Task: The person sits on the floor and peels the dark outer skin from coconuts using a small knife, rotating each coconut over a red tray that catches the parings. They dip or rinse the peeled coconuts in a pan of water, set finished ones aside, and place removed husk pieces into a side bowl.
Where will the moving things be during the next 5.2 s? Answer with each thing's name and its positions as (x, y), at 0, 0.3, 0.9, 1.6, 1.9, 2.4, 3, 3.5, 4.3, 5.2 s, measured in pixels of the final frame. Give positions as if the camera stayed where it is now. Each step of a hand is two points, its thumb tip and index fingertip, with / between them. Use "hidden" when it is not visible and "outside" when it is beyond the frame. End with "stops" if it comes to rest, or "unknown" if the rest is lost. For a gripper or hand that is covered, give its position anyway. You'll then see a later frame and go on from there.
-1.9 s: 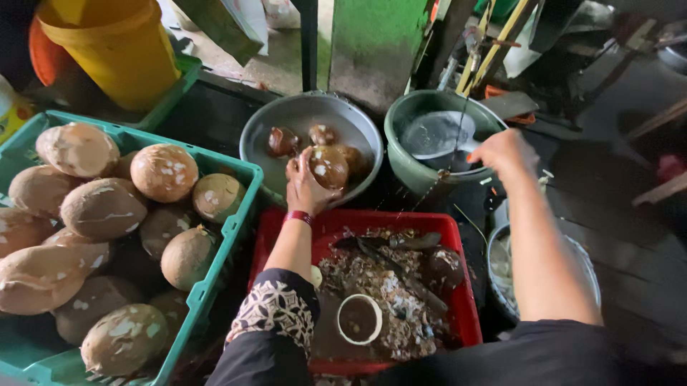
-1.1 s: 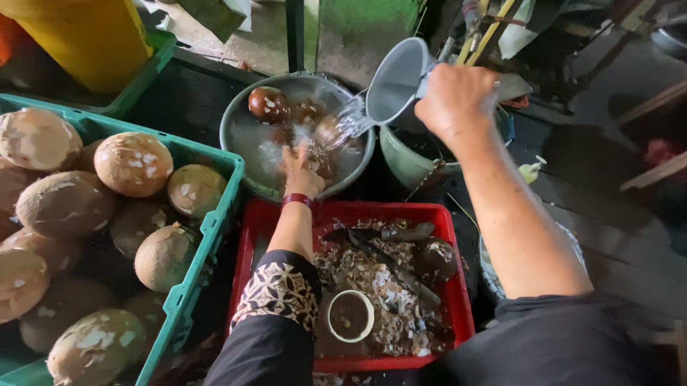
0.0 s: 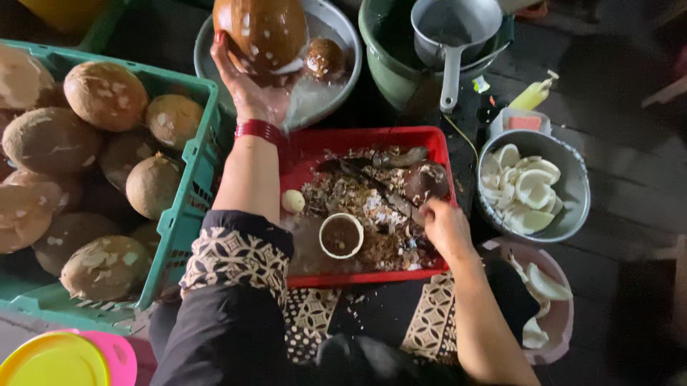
large brown coconut: (261, 29) (271, 42) (283, 96) (267, 18) (290, 69) (340, 227) (339, 228) (323, 236) (326, 230) (332, 237)
small black-handled peeling knife: hidden hidden hidden hidden hidden hidden (374, 206) (344, 193) (325, 209) (332, 220)
left hand: (210, 32)/(240, 8) (230, 35)/(246, 10) (271, 93)/(260, 76) (305, 19)/outside (313, 67)/(247, 26) (366, 252)/(329, 202) (350, 266)/(313, 200) (346, 271)/(293, 215) (345, 242)/(317, 195) (357, 259)/(332, 207)
right hand: (426, 212)/(421, 209) (382, 238)/(382, 223) (384, 238)/(388, 209) (386, 241)/(388, 222) (390, 242)/(391, 217) (390, 232)/(388, 217) (374, 211)/(357, 212) (352, 206)/(344, 193) (343, 224)/(340, 206) (347, 227)/(342, 211)

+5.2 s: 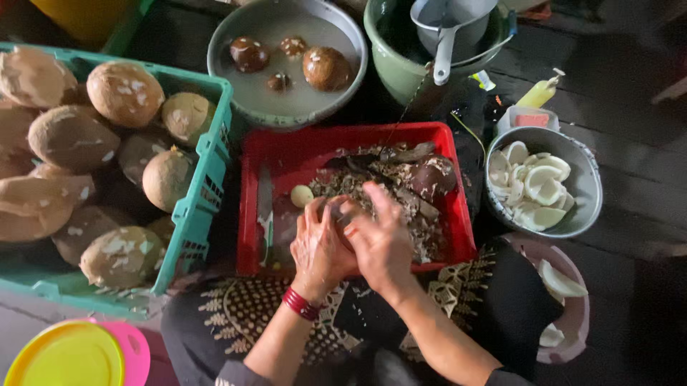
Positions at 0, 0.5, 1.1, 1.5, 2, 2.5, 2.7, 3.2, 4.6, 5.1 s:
large brown coconut: (343, 228) (345, 225) (344, 221) (348, 215) (348, 219) (354, 220) (353, 220) (352, 220) (347, 221) (343, 218)
small black-handled peeling knife: (342, 213) (337, 218) (339, 214) (372, 199) (376, 199) (370, 194) (371, 192) (363, 179) (352, 204) (334, 212)
left hand: (368, 251)/(343, 199) (362, 239)/(338, 188) (367, 237)/(344, 194) (362, 239)/(340, 184) (363, 243)/(345, 192) (360, 244)/(351, 193) (370, 250)/(353, 192) (368, 246)/(351, 195) (356, 234)/(356, 191) (361, 242)/(336, 187)
right hand: (358, 220)/(353, 204) (361, 226)/(356, 212) (361, 221)/(356, 202) (370, 212)/(369, 198) (366, 207)/(363, 200) (369, 204)/(364, 195) (374, 202)/(368, 196) (364, 200)/(356, 197) (366, 210)/(366, 197) (358, 220)/(357, 208)

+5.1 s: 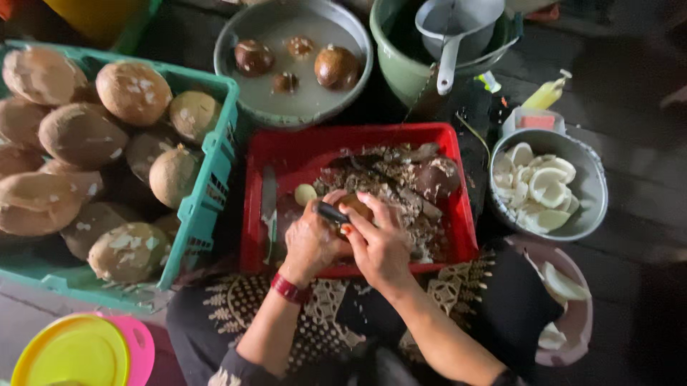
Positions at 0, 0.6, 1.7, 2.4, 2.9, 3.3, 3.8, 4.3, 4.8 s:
large brown coconut: (346, 220) (349, 220) (348, 217) (354, 215) (355, 220) (359, 225) (358, 219) (359, 228) (360, 226)
small black-handled peeling knife: (336, 214) (371, 198) (341, 211) (372, 180) (378, 197) (375, 182) (378, 183) (381, 193) (382, 184)
left hand: (363, 244)/(339, 189) (364, 241)/(343, 184) (347, 221)/(347, 183) (368, 243)/(351, 188) (368, 242)/(358, 191) (364, 253)/(354, 193) (365, 249)/(356, 192) (367, 256)/(361, 199) (364, 259)/(353, 192)
right hand: (360, 222)/(359, 210) (374, 207)/(365, 200) (367, 214)/(367, 202) (373, 197)/(364, 198) (374, 204)/(370, 195) (381, 187)/(372, 188) (377, 196)/(368, 202) (381, 192)/(373, 199) (391, 190)/(374, 194)

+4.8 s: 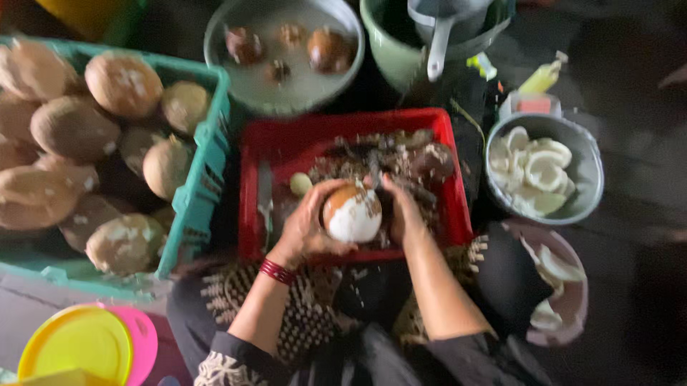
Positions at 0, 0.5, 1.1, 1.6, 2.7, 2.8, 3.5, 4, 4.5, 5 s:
large brown coconut: (352, 213) (351, 207) (355, 215) (352, 211) (347, 207) (357, 214) (347, 203) (354, 210) (339, 203) (346, 206)
small black-handled peeling knife: (375, 173) (374, 169) (370, 168) (357, 194) (373, 187) (372, 187) (367, 190) (349, 196) (330, 203) (360, 176)
left hand: (357, 246)/(344, 180) (366, 235)/(349, 177) (361, 241)/(353, 182) (348, 216)/(345, 172) (366, 225)/(349, 177) (367, 234)/(350, 184) (365, 218)/(345, 173) (361, 237)/(353, 175) (357, 217)/(342, 168) (361, 237)/(344, 183)
right hand: (384, 179)/(367, 183) (372, 192)/(367, 185) (370, 191)/(363, 193) (369, 193)/(370, 182) (370, 194)/(366, 184) (368, 190)/(358, 189) (370, 201)/(367, 198) (372, 186)/(361, 191) (351, 207)/(352, 195) (365, 191)/(357, 190)

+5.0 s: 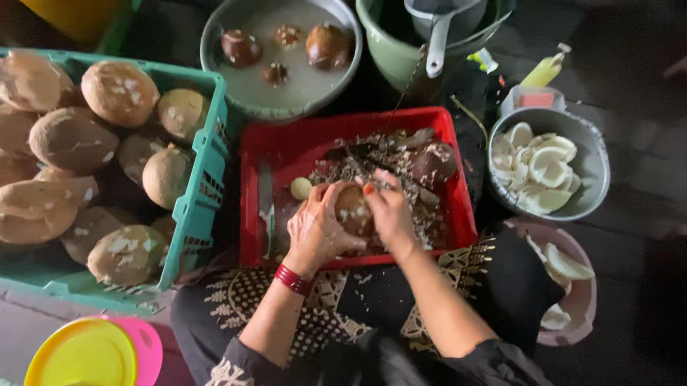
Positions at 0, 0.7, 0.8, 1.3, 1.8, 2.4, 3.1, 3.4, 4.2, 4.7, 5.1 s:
small black-handled peeling knife: (363, 180) (376, 172) (364, 188) (361, 192) (363, 181) (364, 168) (363, 187) (368, 184) (371, 181) (366, 176) (367, 171)
left hand: (366, 243)/(347, 188) (364, 243)/(342, 170) (358, 231)/(338, 169) (359, 224)/(350, 178) (362, 246)/(353, 184) (360, 242)/(343, 181) (360, 240)/(348, 182) (364, 242)/(351, 181) (365, 238)/(346, 183) (364, 242)/(350, 184) (365, 241)/(358, 181)
right hand: (369, 195)/(360, 194) (379, 189)/(364, 192) (366, 201)/(363, 194) (362, 197)/(361, 195) (375, 189)/(360, 190) (365, 180)/(357, 176) (369, 195)/(366, 200) (367, 205)/(367, 197) (373, 182)/(368, 183) (366, 179)/(355, 181) (369, 178)/(363, 179)

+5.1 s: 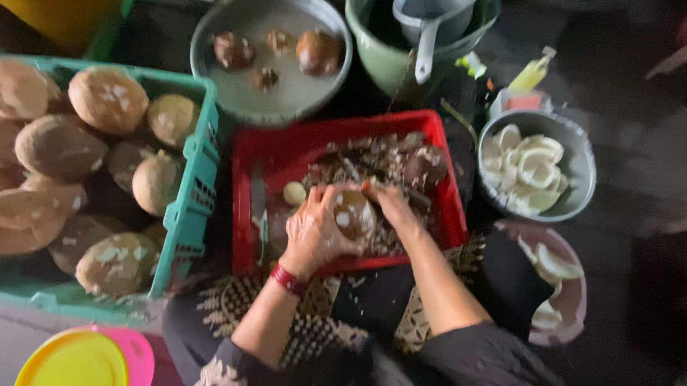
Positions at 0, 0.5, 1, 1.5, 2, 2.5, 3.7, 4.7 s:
small black-handled peeling knife: (360, 177) (346, 194) (357, 176) (356, 171) (357, 183) (370, 173) (357, 174) (364, 167)
left hand: (359, 246)/(351, 187) (349, 221)/(343, 180) (356, 245)/(345, 188) (355, 240)/(341, 186) (356, 242)/(346, 182) (353, 249)/(321, 183) (359, 238)/(338, 186) (359, 239)/(342, 187)
right hand: (362, 184)/(356, 185) (351, 204)/(347, 191) (362, 186)/(352, 188) (359, 184)/(350, 184) (355, 190)/(356, 182) (374, 189)/(362, 189) (360, 192)/(356, 185) (362, 185)/(357, 183)

